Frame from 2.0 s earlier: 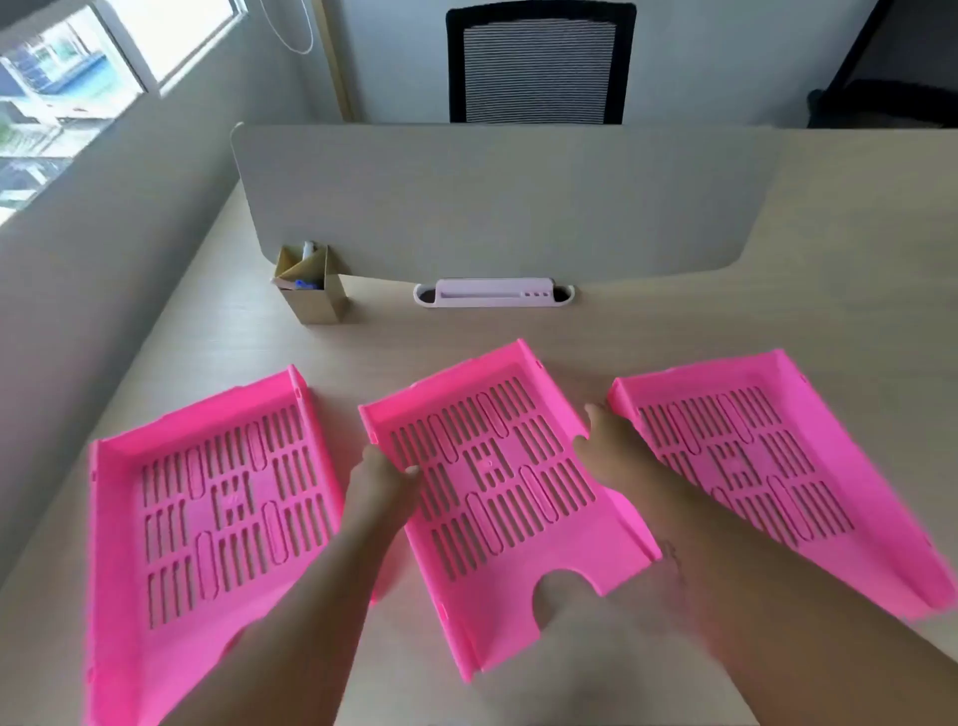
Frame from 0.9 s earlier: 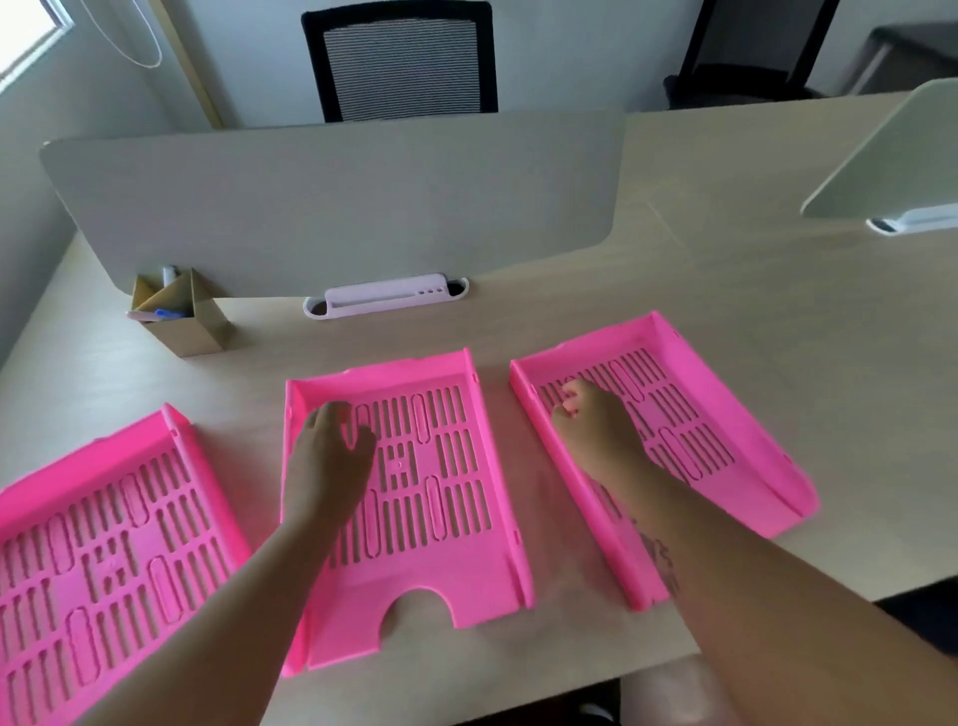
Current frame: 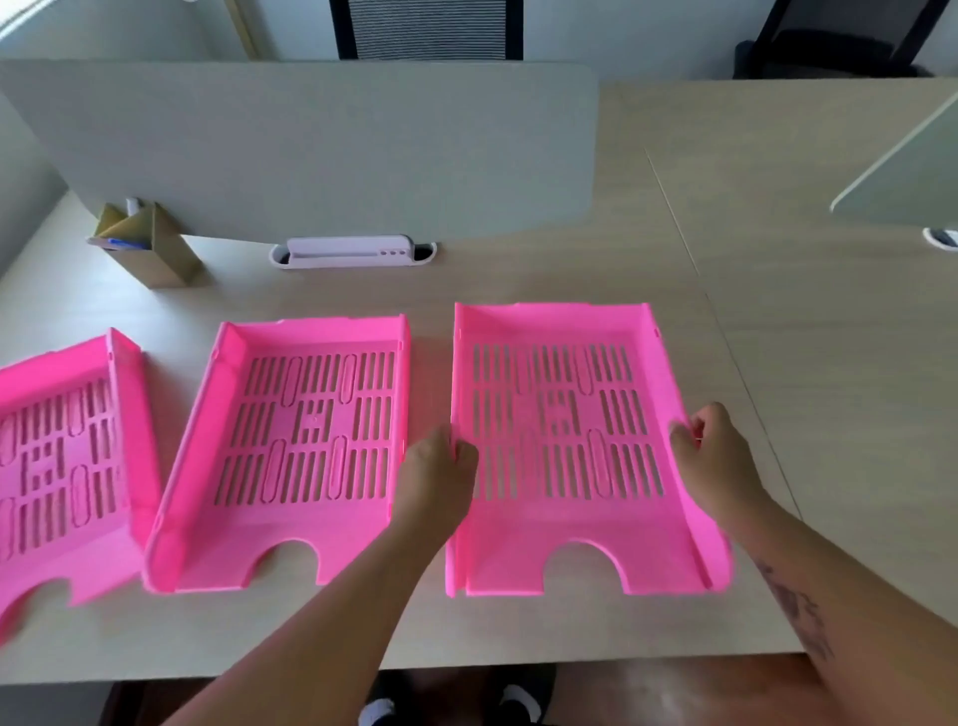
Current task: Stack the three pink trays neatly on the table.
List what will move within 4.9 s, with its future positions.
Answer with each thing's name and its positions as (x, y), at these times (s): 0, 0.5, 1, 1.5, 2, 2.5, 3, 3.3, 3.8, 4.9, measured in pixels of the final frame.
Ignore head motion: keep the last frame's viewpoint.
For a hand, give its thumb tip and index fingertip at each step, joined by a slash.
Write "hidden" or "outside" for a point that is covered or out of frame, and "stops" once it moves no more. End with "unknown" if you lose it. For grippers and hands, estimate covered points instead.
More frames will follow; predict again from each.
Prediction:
pink plastic letter tray: (572, 437) (322, 404) (294, 428) (290, 430) (296, 421) stops
pink plastic letter tray: (52, 479) (52, 479) (52, 479) (52, 479) (52, 479) (52, 479) (52, 479) (53, 484) (27, 461) (290, 395)
left hand: (456, 447)/(460, 464) (173, 399)/(175, 435) (151, 430)/(158, 455) (148, 430)/(158, 457) (163, 423)/(173, 460) (151, 447)/(183, 501) outside outside outside (81, 450)/(115, 446)
right hand: (678, 422)/(687, 435) (425, 396)/(431, 406) (381, 415)/(386, 425) (383, 413)/(388, 428) (383, 401)/(393, 411) (378, 411)/(390, 422) (94, 419)/(115, 368) (45, 473)/(85, 421) (72, 456)/(71, 451) (369, 441)/(380, 406)

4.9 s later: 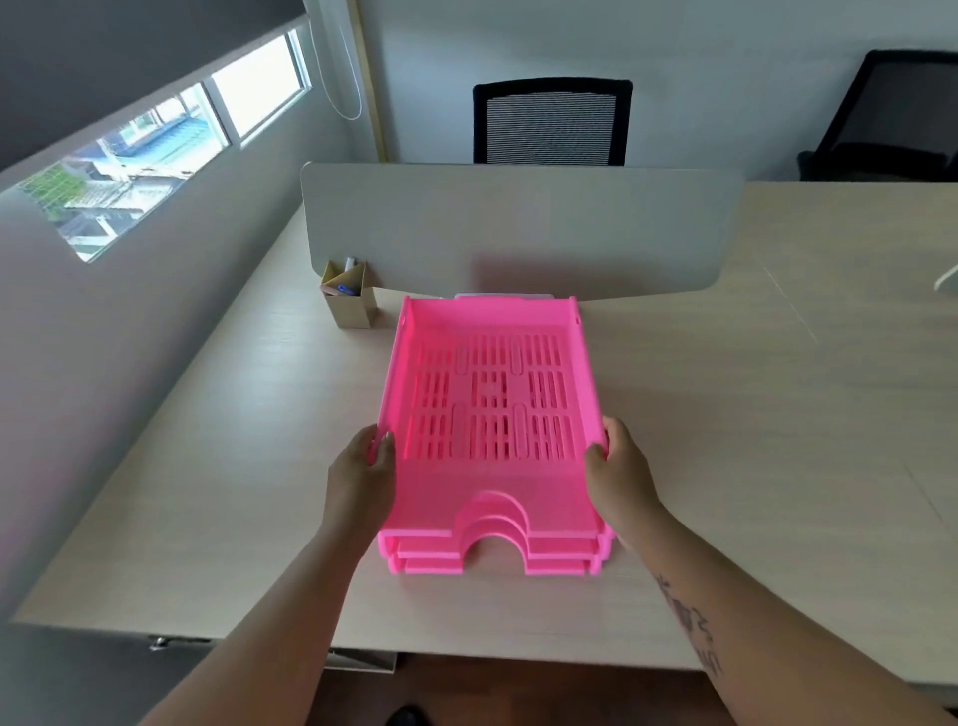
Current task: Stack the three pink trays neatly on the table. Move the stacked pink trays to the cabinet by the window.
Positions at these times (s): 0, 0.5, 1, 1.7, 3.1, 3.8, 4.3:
pink plastic letter tray: (494, 472) (494, 472) (495, 470) (477, 452) hidden hidden hidden
pink plastic letter tray: (494, 445) (494, 445) (493, 443) (480, 417) hidden hidden hidden
pink plastic letter tray: (491, 412) (495, 406) (494, 407) (482, 379) hidden hidden hidden
left hand: (386, 430)/(403, 431) (403, 479)/(406, 465) (399, 503)/(413, 505) (365, 451)/(388, 459) unknown
right hand: (597, 443)/(593, 419) (597, 473)/(595, 443) (585, 489)/(576, 492) (561, 450)/(560, 460) unknown

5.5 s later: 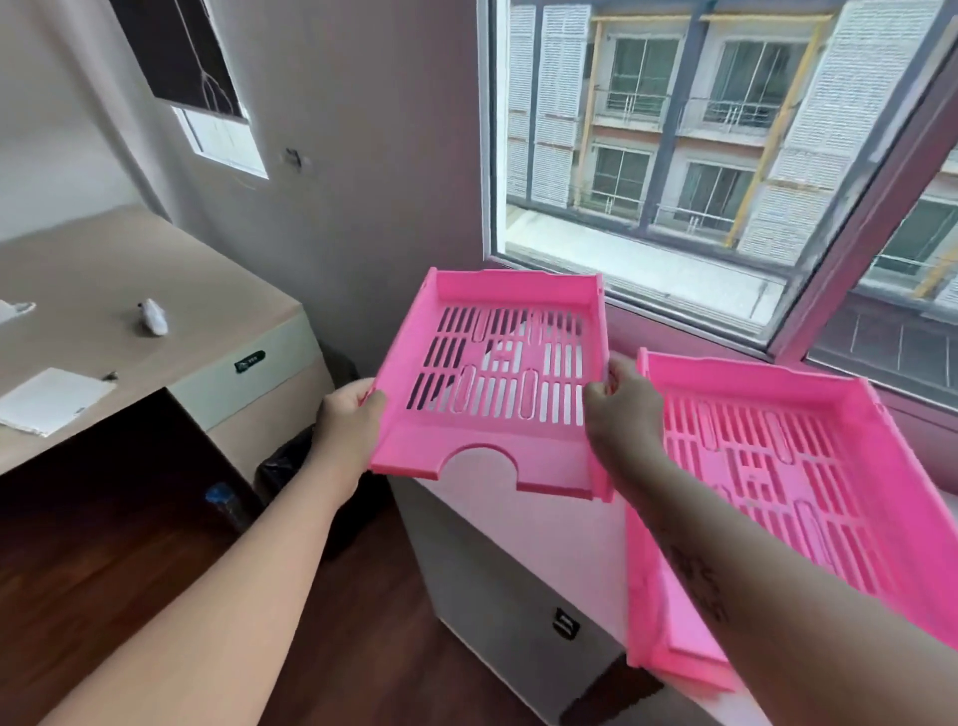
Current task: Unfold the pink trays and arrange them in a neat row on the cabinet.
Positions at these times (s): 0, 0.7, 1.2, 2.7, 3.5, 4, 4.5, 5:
pink plastic letter tray: (756, 539) (756, 539) (756, 539) (756, 539) (756, 539) (765, 537) (746, 504) (744, 486)
pink plastic letter tray: (771, 501) (771, 501) (780, 511) outside outside outside outside outside
pink plastic letter tray: (501, 374) (499, 415) (497, 405) stops
left hand: (379, 393)/(399, 393) (410, 370)/(406, 360) (655, 439)/(636, 410) (920, 523)/(910, 533) outside/(912, 566) outside/(893, 627) (919, 675)/(861, 583) (921, 655)/(857, 564)
right hand: (602, 390)/(591, 391) (589, 393)/(591, 377) (918, 465)/(924, 455) outside outside outside outside outside

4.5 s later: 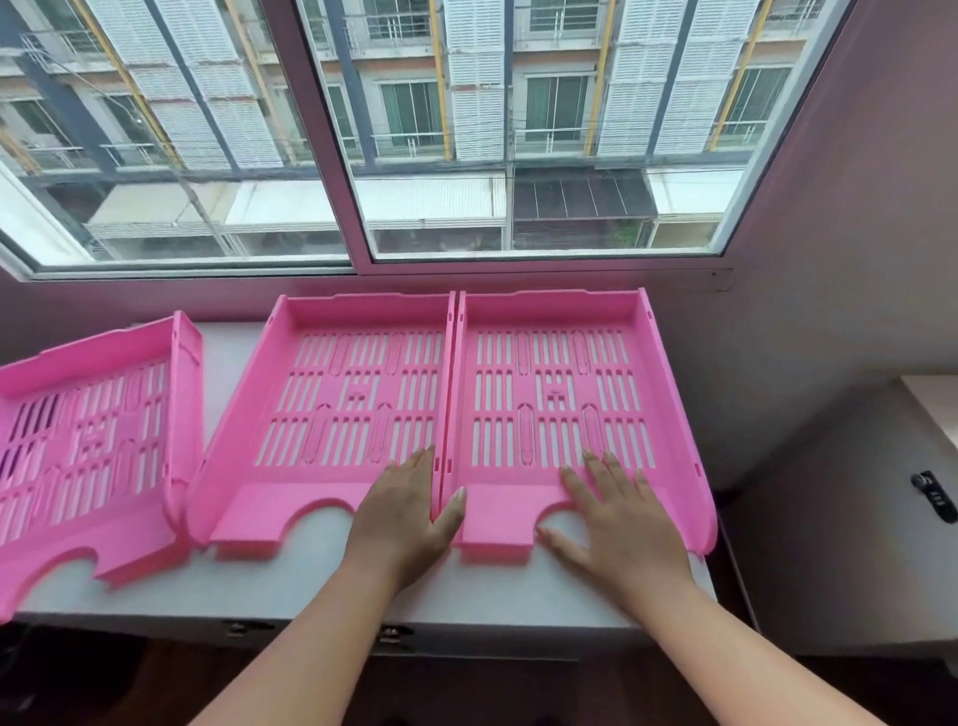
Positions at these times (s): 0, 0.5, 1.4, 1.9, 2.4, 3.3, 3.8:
pink plastic letter tray: (82, 457) (82, 457) (82, 457) (82, 457) (63, 465) (145, 405) (136, 404)
left hand: (463, 485)/(432, 435) (464, 468)/(430, 421) (465, 468)/(428, 420) (301, 442)/(273, 399) (185, 427)/(192, 428) (235, 425)/(225, 399) (215, 462)/(192, 422)
right hand: (540, 520)/(564, 459) (539, 485)/(557, 430) (669, 452)/(659, 433) (482, 425)/(501, 380) (424, 453)/(460, 399) (424, 454)/(461, 395) (431, 473)/(455, 411)

